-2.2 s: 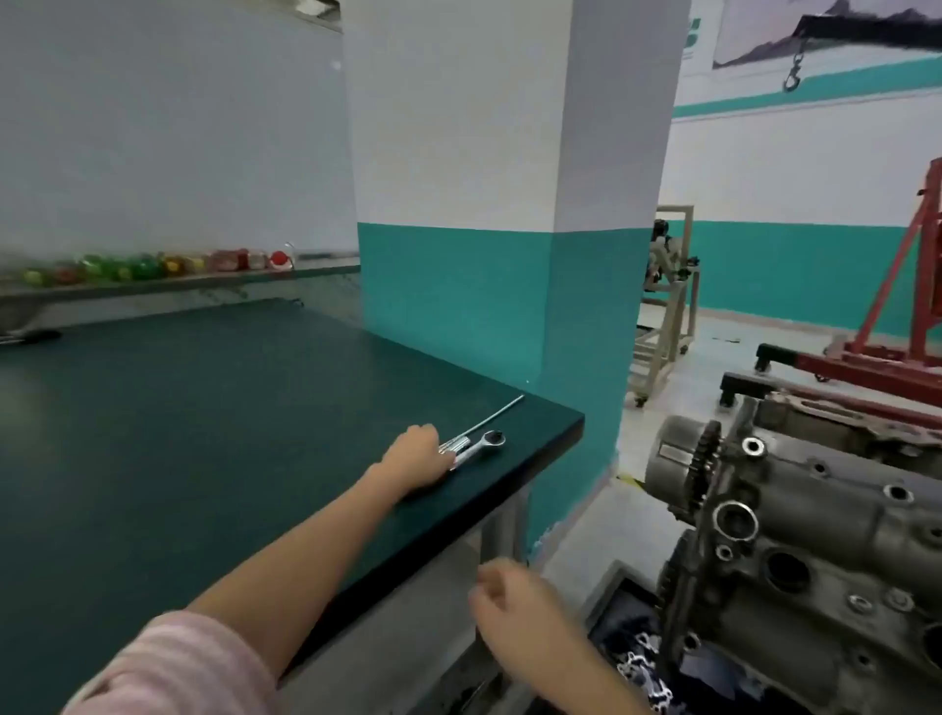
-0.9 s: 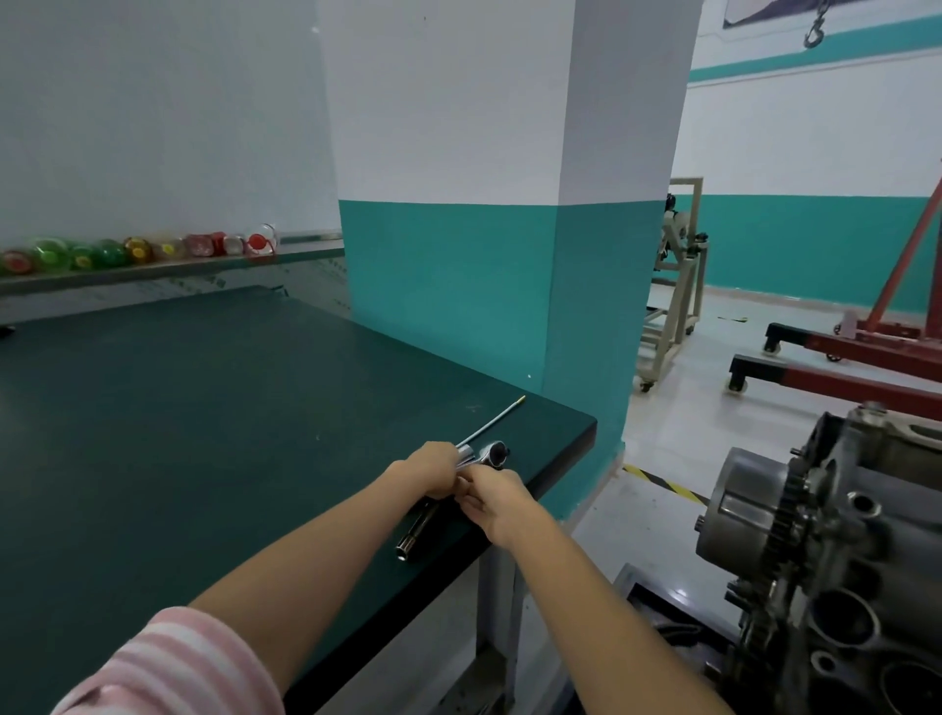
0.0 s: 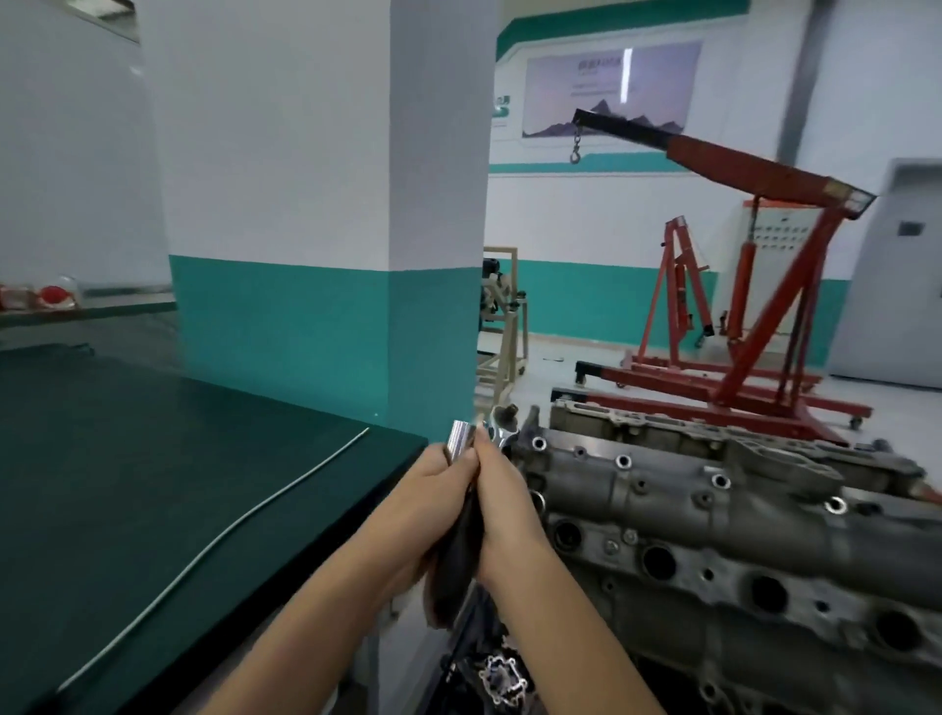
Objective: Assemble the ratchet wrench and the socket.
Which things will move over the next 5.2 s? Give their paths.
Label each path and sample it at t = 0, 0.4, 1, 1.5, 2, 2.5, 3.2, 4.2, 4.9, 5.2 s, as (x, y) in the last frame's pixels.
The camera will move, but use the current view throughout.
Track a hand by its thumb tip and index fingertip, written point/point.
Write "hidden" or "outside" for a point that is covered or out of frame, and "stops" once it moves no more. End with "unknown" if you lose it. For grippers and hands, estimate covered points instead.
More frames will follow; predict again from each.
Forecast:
ratchet wrench with black and red handle: (468, 516) (706, 603) (901, 709) (895, 713) outside outside outside outside outside outside
chrome deep socket: (458, 442) (675, 503) (653, 442) (777, 570) (736, 544) (724, 535) (768, 533) (816, 533) (788, 534) (723, 473)
chrome extension bar: hidden hidden (752, 539) (779, 618) (728, 607) (716, 590) (749, 578) (758, 560) (750, 561) (806, 578)
left hand: (479, 446)/(486, 465) (714, 524)/(719, 540) (686, 448)/(692, 455) (812, 603)/(811, 602) (795, 572)/(789, 585) (777, 572)/(767, 571) (819, 570)/(800, 575) (830, 556)/(805, 543) (829, 567)/(799, 549) (780, 488)/(763, 505)
right hand: (464, 426)/(433, 441) (695, 482)/(662, 492) (819, 577)/(801, 596) (814, 577)/(809, 597) (869, 574)/(823, 586) (857, 529)/(800, 548) (878, 551)/(823, 557) outside/(888, 584) (932, 545)/(864, 572) (902, 548)/(888, 581)

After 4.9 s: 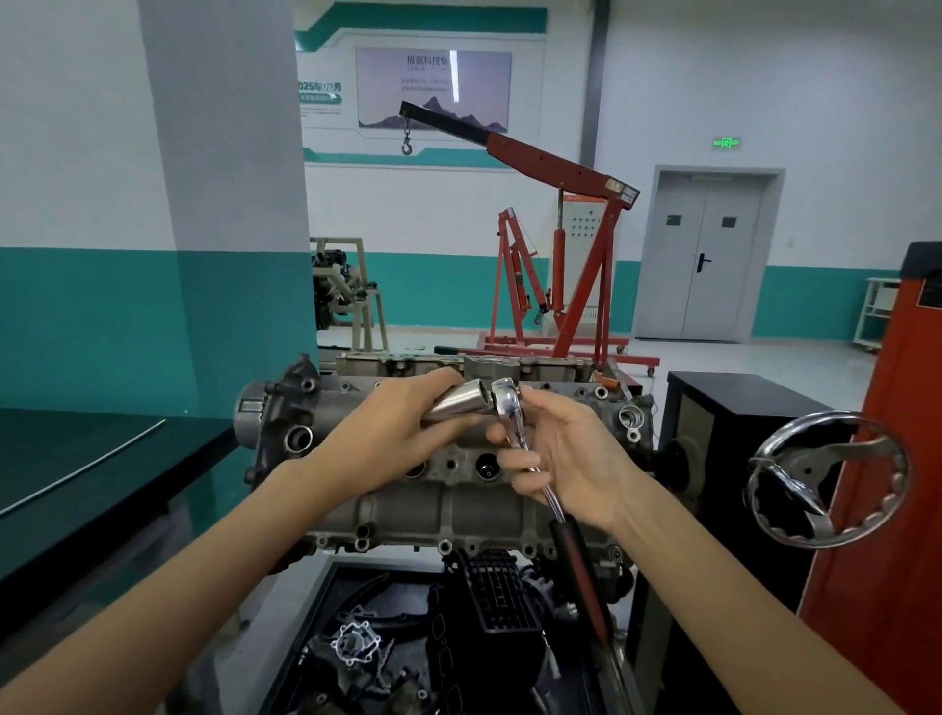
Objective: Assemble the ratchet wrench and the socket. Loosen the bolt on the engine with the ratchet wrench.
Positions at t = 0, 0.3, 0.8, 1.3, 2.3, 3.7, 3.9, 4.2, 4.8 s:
ratchet wrench with black and red handle: (558, 512) (574, 527) (556, 525) (528, 529) (462, 531) (370, 363) (413, 471) (402, 416) (375, 525)
chrome deep socket: (458, 401) (406, 362) (349, 393) (340, 399) (346, 383) hidden hidden hidden hidden
chrome extension bar: (427, 423) (462, 425) (446, 417) (414, 424) (378, 414) hidden hidden hidden hidden
left hand: (474, 414)/(460, 408) (437, 363)/(430, 379) (341, 359)/(360, 371) (332, 369)/(343, 379) (349, 349)/(350, 361) (302, 469)/(312, 464) (315, 475)/(323, 448) (315, 465)/(317, 481) (301, 480)/(308, 504)
right hand: (513, 378)/(485, 409) (509, 389)/(511, 416) (511, 406)/(525, 425) (463, 429)/(481, 448) (383, 420)/(404, 433) (250, 465)/(267, 431) (272, 436)/(286, 409) (248, 459)/(276, 432) (258, 463)/(296, 428)

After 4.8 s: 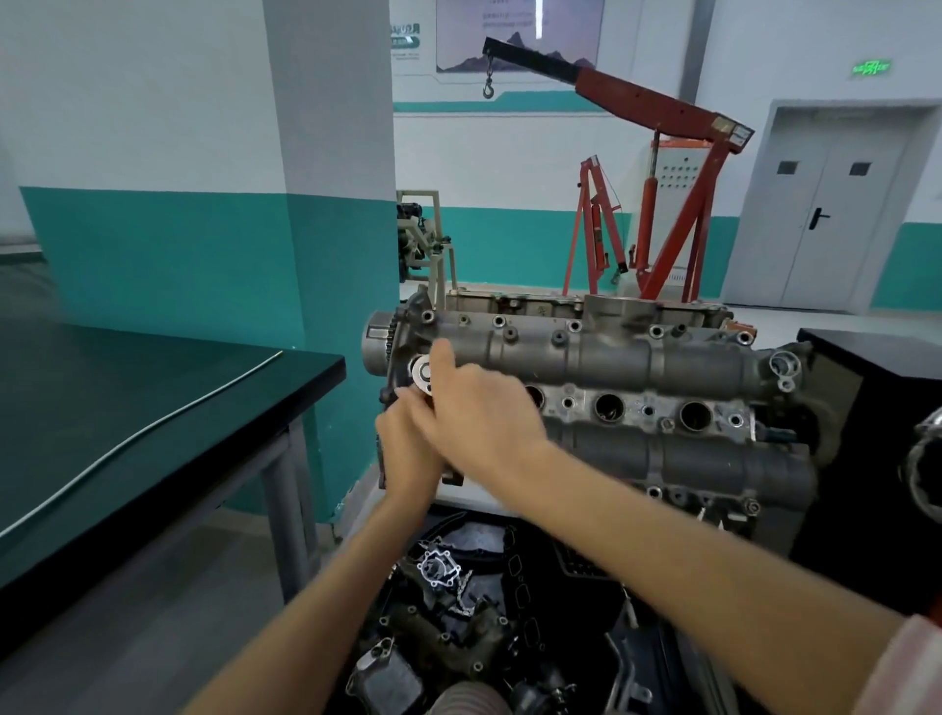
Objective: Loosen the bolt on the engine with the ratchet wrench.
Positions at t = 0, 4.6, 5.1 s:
ratchet wrench with black and red handle: (508, 450) (547, 398) (533, 423)

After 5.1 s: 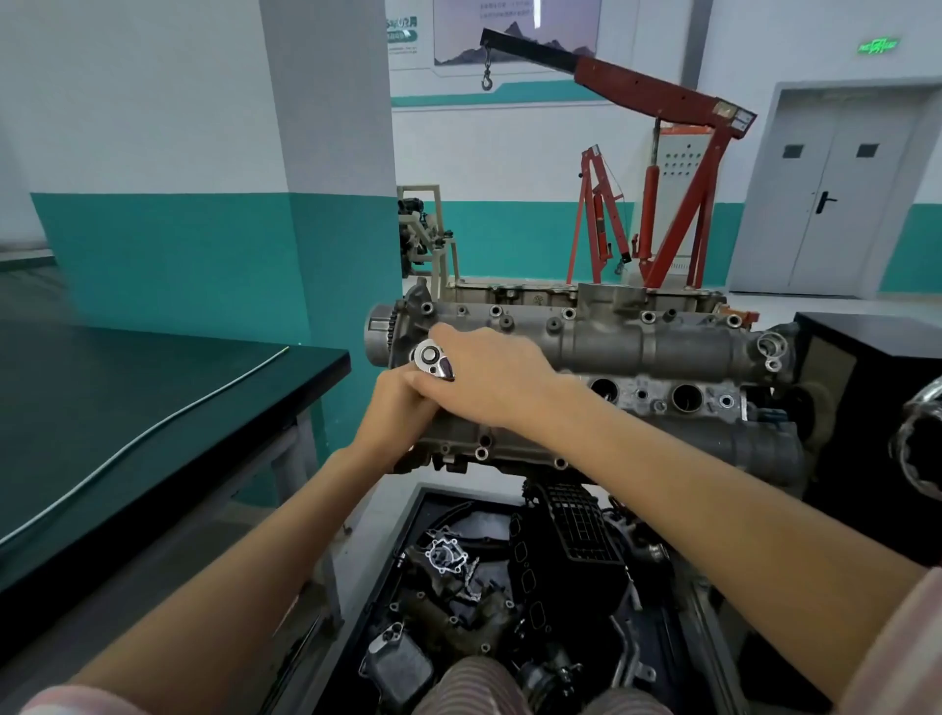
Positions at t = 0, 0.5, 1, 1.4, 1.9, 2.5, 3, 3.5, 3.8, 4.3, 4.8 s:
ratchet wrench with black and red handle: (527, 405) (514, 429) (481, 460) (416, 474) (465, 476) (423, 477) (433, 475) (448, 478) (545, 373) (545, 390) (544, 383)
right hand: (409, 365)/(439, 351) (428, 391)/(443, 358) (413, 410)/(426, 372) (375, 396)/(410, 372) (388, 422)/(429, 345) (367, 423)/(406, 370) (387, 422)/(410, 366) (396, 436)/(426, 353) (469, 356)/(466, 332) (454, 370)/(459, 342) (461, 368)/(452, 331)

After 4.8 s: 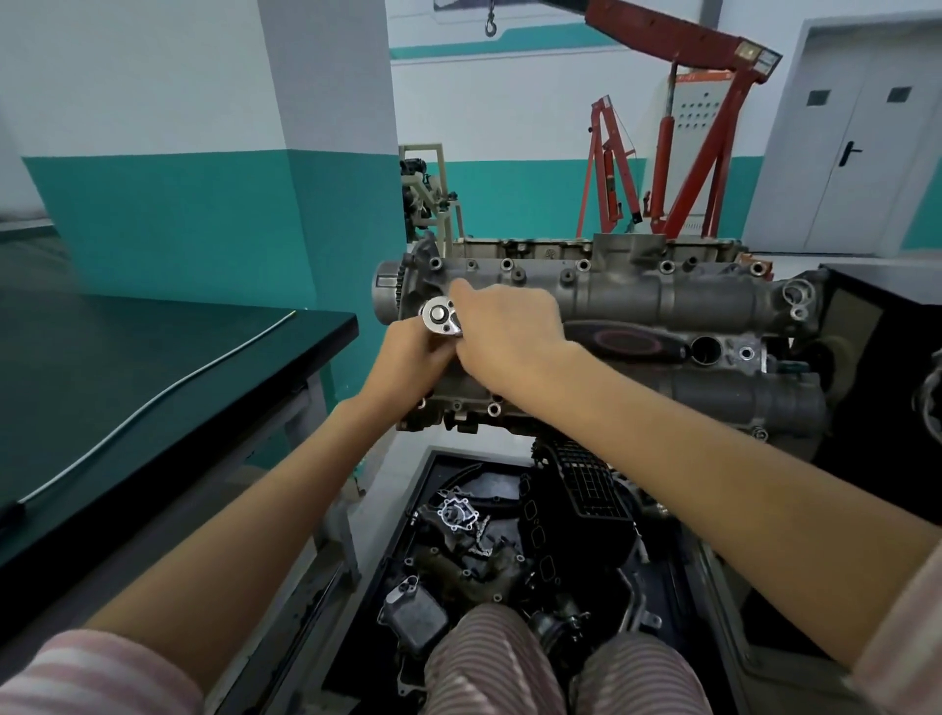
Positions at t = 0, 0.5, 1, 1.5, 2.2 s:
ratchet wrench with black and red handle: (559, 335) (554, 362) (538, 381) (532, 385) (515, 397)
right hand: (473, 321)/(463, 283) (444, 317)/(449, 281) (417, 313)/(437, 307) (424, 329)/(439, 315) (406, 312)/(444, 307)

